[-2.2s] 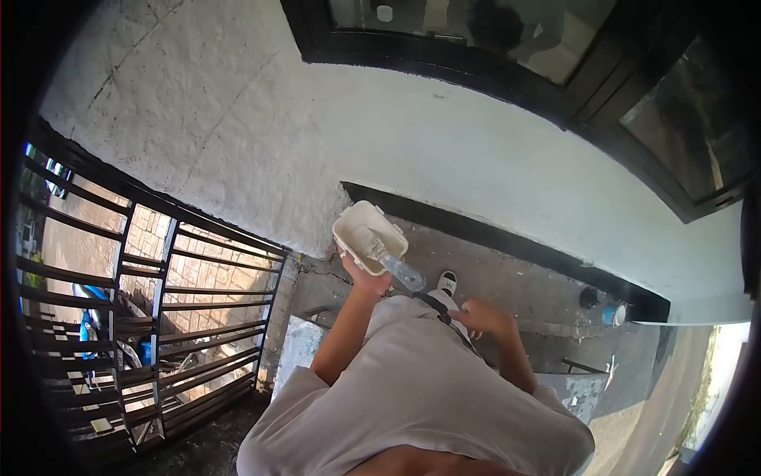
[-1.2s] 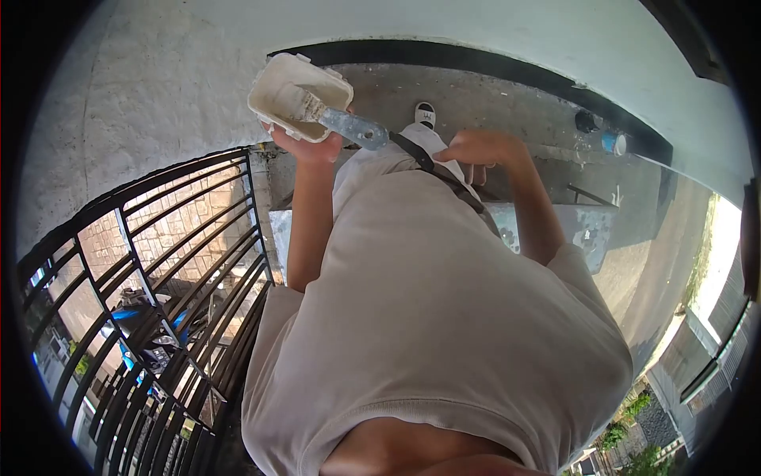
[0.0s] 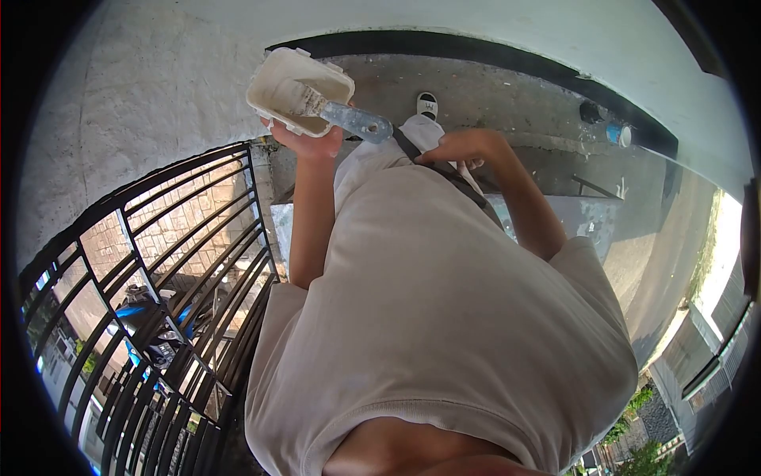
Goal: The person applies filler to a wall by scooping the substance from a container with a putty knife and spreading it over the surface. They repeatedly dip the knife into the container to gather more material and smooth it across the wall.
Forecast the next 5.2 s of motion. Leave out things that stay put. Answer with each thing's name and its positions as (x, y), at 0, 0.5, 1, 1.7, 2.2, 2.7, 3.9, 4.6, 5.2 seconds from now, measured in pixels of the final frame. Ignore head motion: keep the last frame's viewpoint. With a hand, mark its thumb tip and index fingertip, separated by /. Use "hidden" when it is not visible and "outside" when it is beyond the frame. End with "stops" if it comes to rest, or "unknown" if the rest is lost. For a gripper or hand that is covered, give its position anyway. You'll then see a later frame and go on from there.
white plastic filler container: (300, 92) (299, 89) (298, 91) (298, 88) (298, 86) (294, 85) (286, 87) (271, 88) (281, 82)
putty knife with blue-gray handle: (337, 113) (337, 113) (337, 113) (337, 113) (337, 113) (338, 109) (327, 97) (327, 101) (323, 82)
right hand: (419, 162)/(454, 169) (406, 138)/(416, 89) (425, 146)/(443, 146) (421, 154)/(440, 146) (422, 152)/(447, 136) (352, 144)/(334, 103) (319, 113)/(308, 91) (320, 115)/(307, 93) (318, 100)/(313, 67)

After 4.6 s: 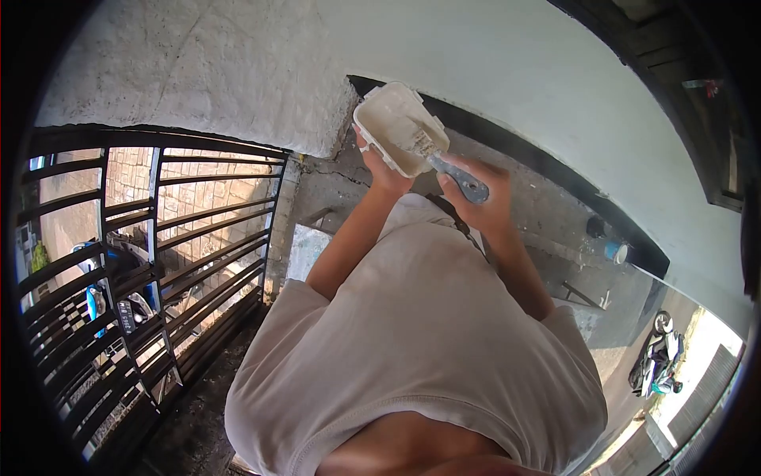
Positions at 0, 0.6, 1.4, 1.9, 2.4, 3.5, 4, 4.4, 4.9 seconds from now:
white plastic filler container: (401, 129) (405, 127) (405, 117) (414, 116) (420, 113) (441, 136) (433, 132) (421, 131) (419, 127)
putty knife with blue-gray handle: (441, 164) (441, 146) (456, 155) (476, 144) (476, 139) (484, 116) (485, 147) (477, 162) (479, 158)
left hand: (352, 126)/(395, 98) (362, 122)/(400, 97) (360, 116)/(396, 89) (365, 109)/(409, 87) (377, 104)/(410, 84) (413, 102)/(450, 113) (402, 107)/(438, 105) (384, 113)/(422, 102) (378, 116)/(413, 97)
right hand: (445, 176)/(446, 154) (445, 162)/(454, 135) (460, 172)/(466, 153) (487, 144)/(484, 137) (489, 156)/(499, 132) (524, 138)/(506, 116) (505, 158)/(506, 146) (492, 175)/(498, 185) (498, 164)/(495, 164)

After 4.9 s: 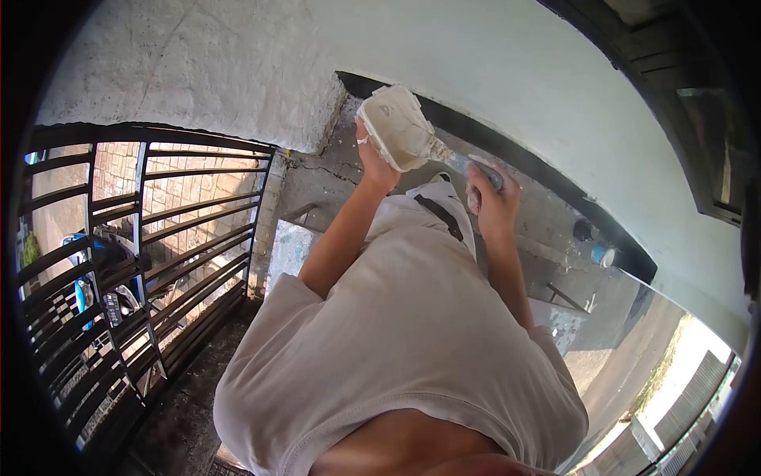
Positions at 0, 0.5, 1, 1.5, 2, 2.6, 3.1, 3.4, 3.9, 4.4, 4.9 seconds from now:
white plastic filler container: (396, 127) (415, 84) (438, 52) (451, 38) (447, 42) (429, 24) (414, 19) (412, 19) (411, 17) (405, 18) (403, 21)
putty knife with blue-gray handle: (457, 159) (460, 120) (493, 80) (506, 61) (505, 70) (470, 47) (454, 39) (476, 19) (507, 3) outside (511, 10)
left hand: (354, 115)/(392, 97) (374, 76)/(409, 59) (403, 40)/(435, 32) (415, 22)/(451, 21) (410, 32)/(445, 26) (393, 8)/(436, 9) (382, 0)/(424, 7) (382, 1)/(421, 8) outside/(422, 5) outside/(417, 8) (375, 2)/(416, 10)
right hand: (474, 166)/(472, 166) (483, 146)/(475, 142) (505, 105)/(501, 102) (524, 74)/(509, 86) (518, 85)/(514, 76) (492, 62)/(490, 50) (470, 55)/(471, 44) (491, 40)/(497, 20) (532, 25)/(521, 3) (531, 23)/outside (528, 30)/(533, 13)

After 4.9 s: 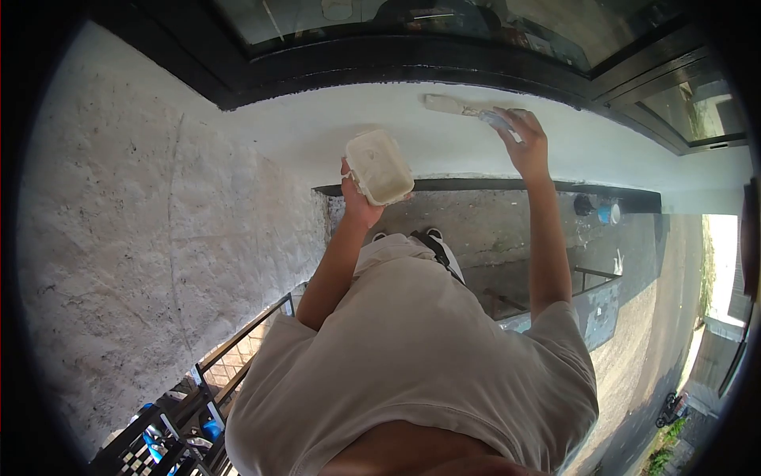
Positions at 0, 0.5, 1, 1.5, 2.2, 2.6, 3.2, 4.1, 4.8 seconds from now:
putty knife with blue-gray handle: (476, 112) (483, 112) (470, 109) (481, 107) (488, 122) (475, 125) (449, 123) (456, 123) (471, 113)
right hand: (498, 127)/(499, 109) (504, 124)/(510, 109) (489, 122)/(498, 109) (498, 120)/(510, 111) (503, 139)/(513, 130) (486, 146)/(502, 130) (437, 136)/(450, 118) (466, 131)/(477, 125) (502, 118)/(495, 114)

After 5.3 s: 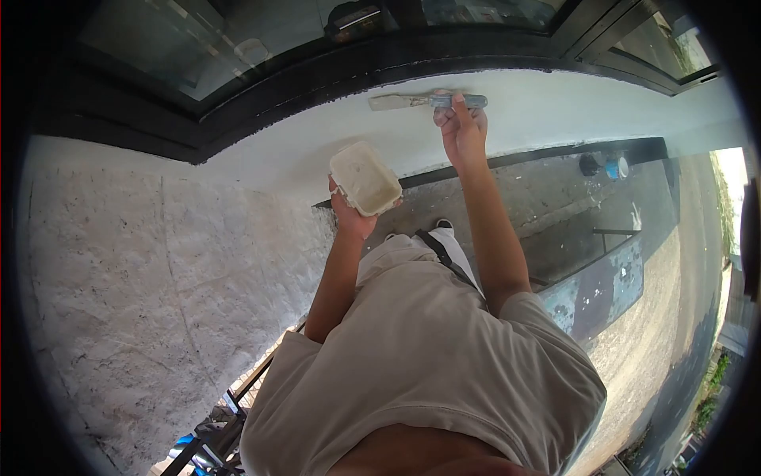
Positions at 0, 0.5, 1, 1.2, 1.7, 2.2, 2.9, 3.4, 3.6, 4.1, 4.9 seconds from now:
white plastic filler container: (365, 178) (368, 176) (362, 173) (365, 175) (380, 179) (375, 184) (388, 187) (394, 187) (394, 188) (391, 186) (401, 205)
putty knife with blue-gray handle: (428, 101) (464, 126) (406, 195) (400, 195) (407, 186) (419, 187) (411, 175) (403, 150) (406, 149) (423, 177) (452, 129)
left hand: (330, 175)/(360, 160) (334, 175)/(362, 158) (319, 181)/(347, 151) (321, 185)/(350, 153) (338, 188)/(368, 160) (334, 190)/(367, 161) (348, 184)/(373, 152) (359, 183)/(389, 149) (356, 183)/(381, 150) (349, 173)/(387, 159) (365, 182)/(405, 177)
right hand: (463, 95)/(452, 93) (498, 122)/(488, 121) (409, 212)/(429, 198) (404, 209)/(423, 198) (409, 200)/(426, 193) (449, 181)/(455, 184) (400, 182)/(419, 171) (380, 146)/(407, 143) (396, 134)/(425, 139) (440, 187)/(432, 168) (471, 121)/(466, 100)

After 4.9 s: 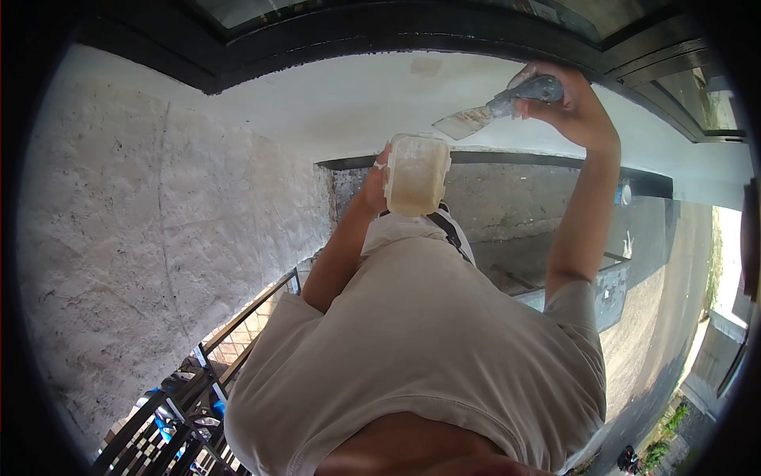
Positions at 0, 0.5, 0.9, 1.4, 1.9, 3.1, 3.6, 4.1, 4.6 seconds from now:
white plastic filler container: (417, 175) (419, 164) (420, 166) (422, 167) (425, 176) (412, 164) (409, 162) stops
putty knife with blue-gray handle: (497, 108) (485, 138) (472, 131) (459, 131) (472, 142) (508, 95) (511, 96) (512, 98) (503, 106)
left hand: (385, 144)/(427, 148) (384, 139)/(420, 127) (382, 143)/(423, 141) (387, 143)/(427, 140) (397, 145)/(438, 153) (375, 143)/(417, 141) (372, 142)/(413, 138) (369, 140)/(412, 139) (367, 136)/(412, 138)
right hand: (518, 105)/(517, 85) (502, 128)/(504, 124) (483, 122)/(489, 117) (464, 124)/(470, 119) (490, 131)/(494, 125) (545, 106)/(535, 103) (549, 104)/(538, 100) (547, 107)/(539, 105) (528, 119)/(527, 117)

